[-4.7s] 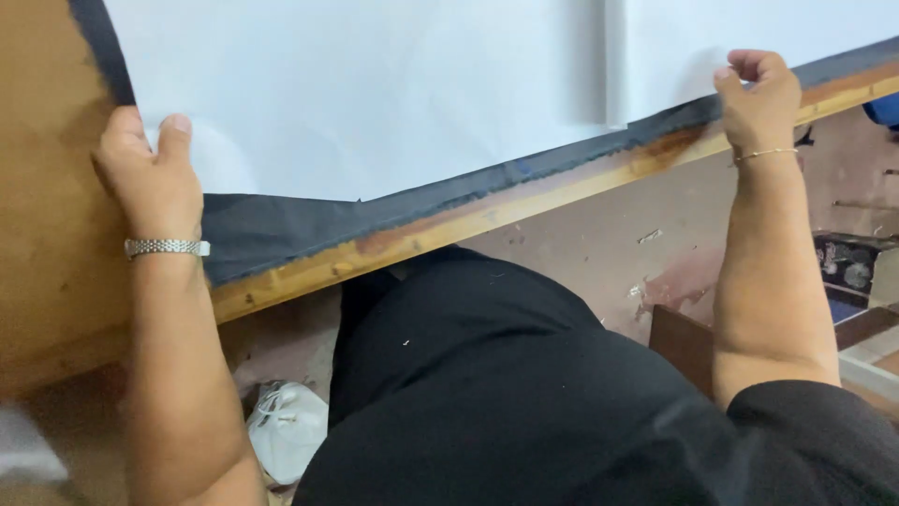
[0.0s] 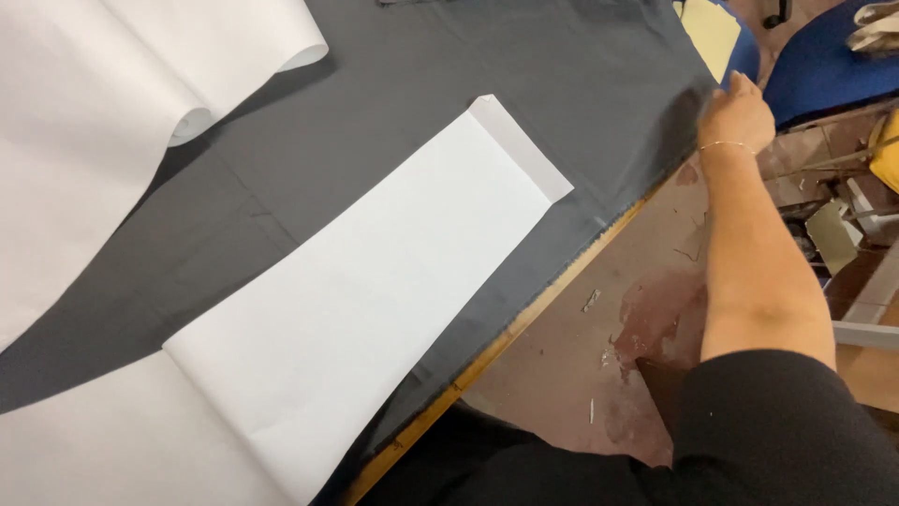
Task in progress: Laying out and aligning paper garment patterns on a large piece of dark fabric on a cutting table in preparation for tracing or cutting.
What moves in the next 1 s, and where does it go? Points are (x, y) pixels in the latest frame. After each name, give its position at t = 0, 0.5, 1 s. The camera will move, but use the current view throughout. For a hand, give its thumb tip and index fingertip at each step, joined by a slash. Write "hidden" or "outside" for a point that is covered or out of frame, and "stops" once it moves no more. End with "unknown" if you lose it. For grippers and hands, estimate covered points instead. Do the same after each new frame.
large dark gray fabric: (379, 119) (278, 193) (289, 486)
right hand: (708, 97)/(718, 79) (638, 164)/(646, 151) unknown

